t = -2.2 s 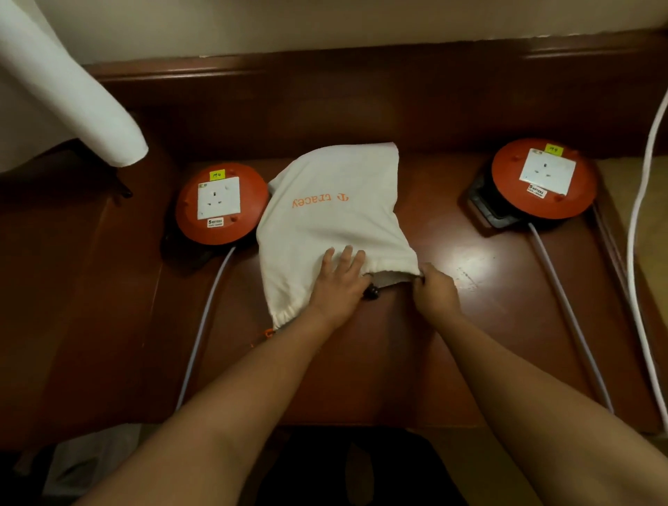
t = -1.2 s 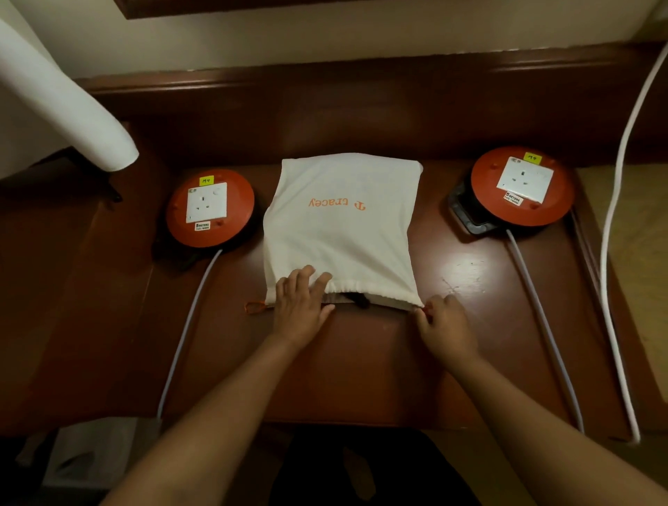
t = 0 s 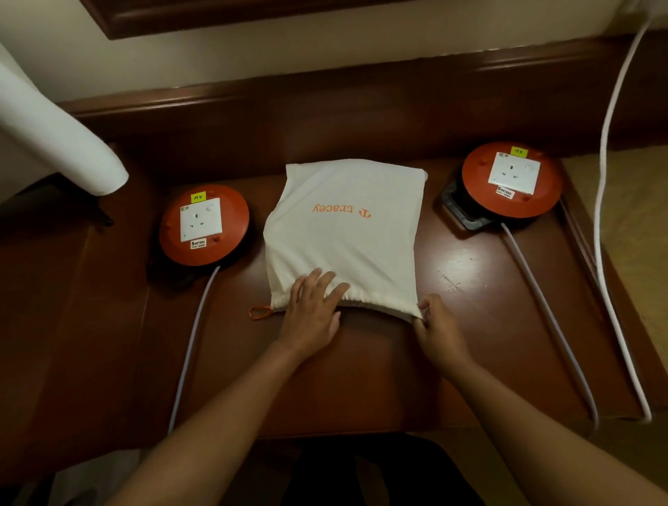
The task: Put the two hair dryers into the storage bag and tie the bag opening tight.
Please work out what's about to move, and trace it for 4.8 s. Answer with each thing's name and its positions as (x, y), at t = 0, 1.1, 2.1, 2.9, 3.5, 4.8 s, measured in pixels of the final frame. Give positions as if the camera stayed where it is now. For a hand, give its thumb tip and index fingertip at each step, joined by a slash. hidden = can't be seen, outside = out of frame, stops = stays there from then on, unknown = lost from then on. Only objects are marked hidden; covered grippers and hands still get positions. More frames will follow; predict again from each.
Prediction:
white cloth bag with orange drawstrings: (343, 232) (339, 262) (341, 266) (343, 270) (343, 269) (343, 275)
left hand: (335, 314)/(341, 285) (254, 351)/(255, 351) (208, 353)/(212, 348) (226, 376)/(196, 352) (290, 362)/(299, 367) (225, 354)/(237, 345)
right hand: (416, 319)/(419, 312) (450, 330)/(441, 330) (485, 336)/(478, 329) (474, 343)/(483, 318) (424, 349)/(413, 340) (460, 327)/(449, 338)

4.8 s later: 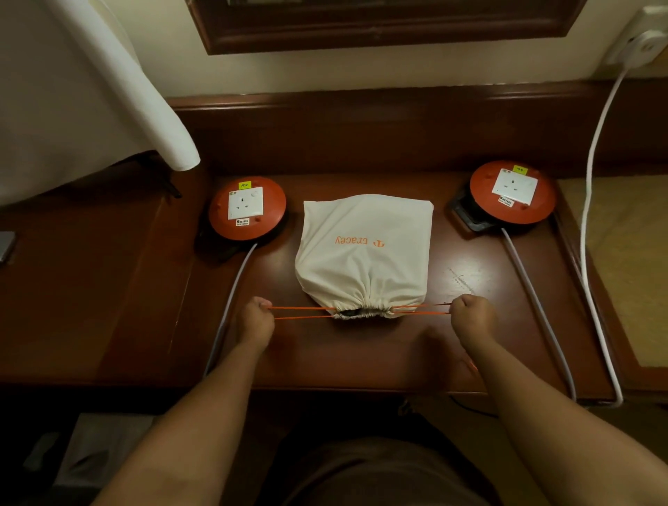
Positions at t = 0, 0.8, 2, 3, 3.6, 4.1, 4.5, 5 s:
left hand: (260, 312)/(269, 307) (341, 310)/(330, 284) (314, 314)/(315, 310) (309, 315)/(306, 324) (284, 295)/(282, 310) (311, 310)/(309, 305) (328, 312)/(329, 311) (328, 314)/(330, 319)
right hand: (460, 306)/(451, 315) (388, 320)/(403, 315) (409, 307)/(412, 311) (414, 290)/(413, 310) (458, 316)/(455, 327) (437, 317)/(453, 298) (421, 314)/(425, 302) (413, 328)/(406, 307)

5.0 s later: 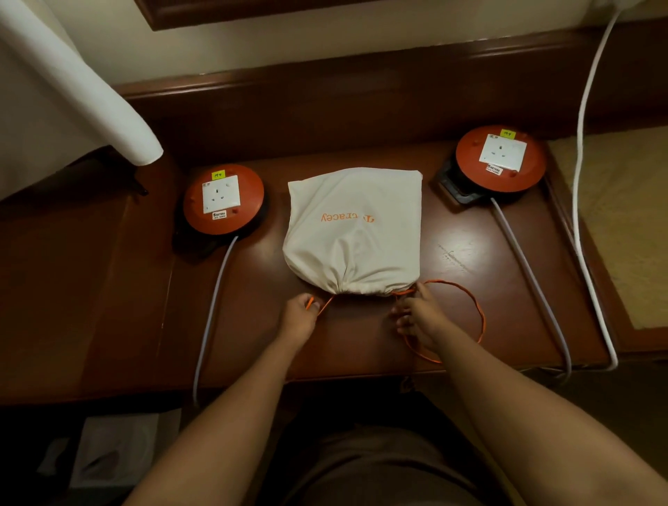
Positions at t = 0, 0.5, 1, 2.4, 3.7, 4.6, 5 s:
white cloth bag with orange drawstrings: (354, 230) (357, 233) (357, 238) (358, 241) (360, 246) stops
left hand: (317, 304)/(318, 309) (246, 305)/(256, 300) (224, 298)/(228, 297) (340, 325)/(336, 323) (328, 315)/(321, 315) (334, 349)/(327, 320) (324, 315)/(348, 317)
right hand: (403, 311)/(396, 290) (437, 284)/(427, 302) (463, 285)/(461, 303) (419, 322)/(423, 311) (441, 315)/(439, 322) (453, 293)/(445, 296) (440, 262)/(429, 251)

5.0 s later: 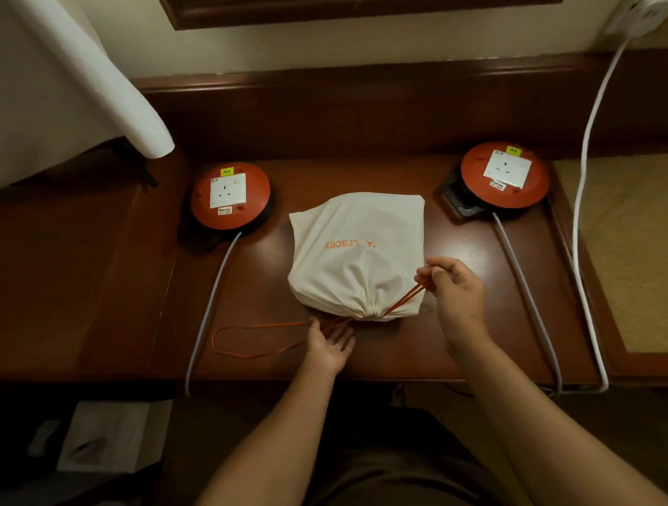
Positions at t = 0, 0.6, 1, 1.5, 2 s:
white cloth bag with orange drawstrings: (357, 255) (361, 254) (364, 252) (359, 252) (355, 222)
left hand: (320, 316)/(343, 320) (318, 214)/(333, 223) (360, 170)/(366, 179) (322, 258)/(303, 246) (325, 240)/(305, 221)
right hand: (436, 271)/(426, 260) (397, 211)/(377, 210) (375, 173)/(364, 180) (417, 257)/(421, 243) (396, 238)/(403, 223)

